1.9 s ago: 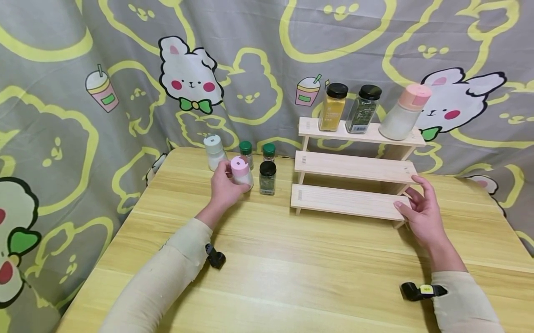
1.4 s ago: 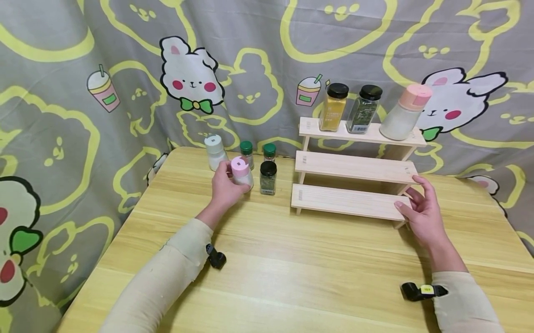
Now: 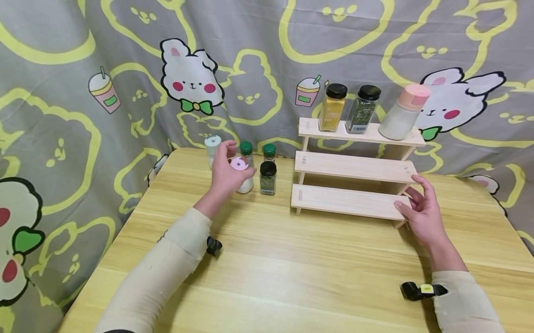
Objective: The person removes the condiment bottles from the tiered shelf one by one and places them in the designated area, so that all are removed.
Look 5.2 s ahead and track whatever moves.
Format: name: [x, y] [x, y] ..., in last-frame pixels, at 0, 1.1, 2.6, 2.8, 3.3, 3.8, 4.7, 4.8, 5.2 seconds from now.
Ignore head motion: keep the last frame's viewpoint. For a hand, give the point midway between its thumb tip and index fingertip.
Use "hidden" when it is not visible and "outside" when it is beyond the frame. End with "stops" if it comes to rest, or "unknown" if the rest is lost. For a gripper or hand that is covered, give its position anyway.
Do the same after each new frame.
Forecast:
left hand: [246, 156] [264, 135] [314, 112] [320, 110] [331, 108] stops

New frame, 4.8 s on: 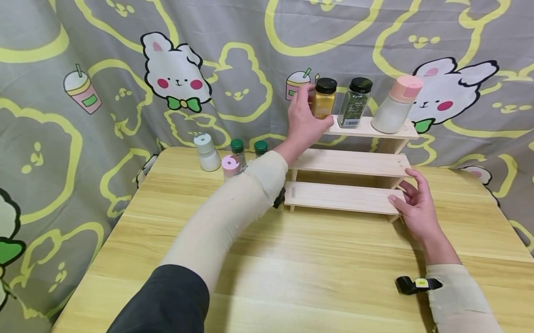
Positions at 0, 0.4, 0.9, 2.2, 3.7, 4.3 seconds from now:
yellow spice jar with black lid: [323, 102] [321, 103] [317, 106] [300, 112] [240, 112] [215, 117]
left hand: [326, 100] [324, 102] [319, 104] [302, 110] [242, 111] [215, 116]

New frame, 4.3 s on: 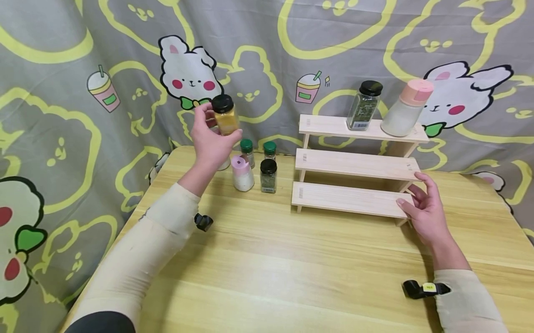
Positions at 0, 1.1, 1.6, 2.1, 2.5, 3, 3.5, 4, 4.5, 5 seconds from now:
yellow spice jar with black lid: [227, 117] [202, 143] [201, 151] [202, 158] [201, 162] [202, 166] [205, 169] [204, 170] [205, 169] [207, 172]
left hand: [227, 116] [204, 140] [203, 151] [204, 159] [204, 162] [206, 167] [207, 170] [207, 171] [208, 171] [206, 165]

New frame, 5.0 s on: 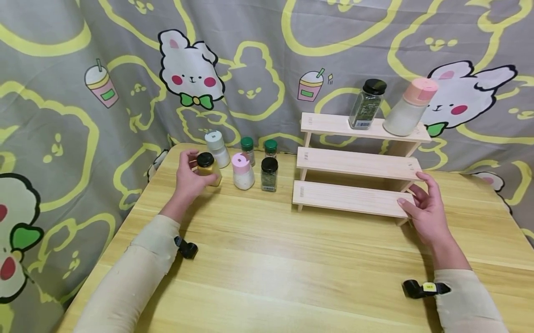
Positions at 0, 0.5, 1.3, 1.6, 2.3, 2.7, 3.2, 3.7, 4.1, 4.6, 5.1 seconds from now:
left hand: [206, 163] [207, 158] [205, 147] [207, 142] [220, 132] [232, 129] [249, 123] [271, 112] [289, 110] [311, 109] [333, 105]

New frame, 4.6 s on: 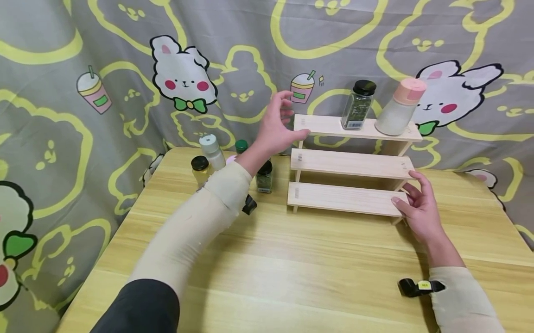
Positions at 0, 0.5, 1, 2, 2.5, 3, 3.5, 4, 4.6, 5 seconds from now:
green herb jar with black lid and barcode label: [357, 105] [357, 105] [357, 105] [358, 104] [359, 103] [357, 103] [352, 98] [342, 89] [325, 82] [306, 78]
left hand: [302, 110] [324, 107] [349, 102] [366, 101] [363, 101] [360, 101] [356, 96] [344, 89] [328, 81] [310, 79]

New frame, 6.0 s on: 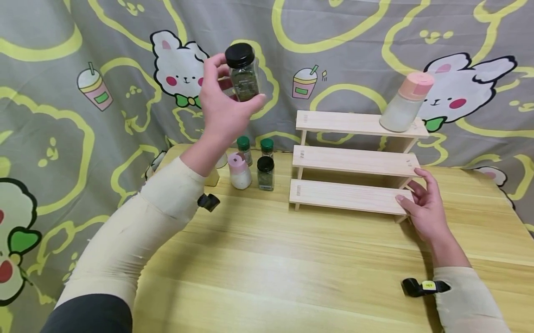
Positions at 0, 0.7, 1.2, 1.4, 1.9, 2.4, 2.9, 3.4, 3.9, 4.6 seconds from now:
green herb jar with black lid and barcode label: [244, 73] [209, 91] [189, 112] [184, 120] [181, 144] [182, 157] [184, 171] [187, 179] [190, 187] [190, 194]
left hand: [248, 74] [212, 90] [192, 111] [187, 120] [182, 142] [183, 156] [183, 170] [187, 180] [190, 189] [189, 195]

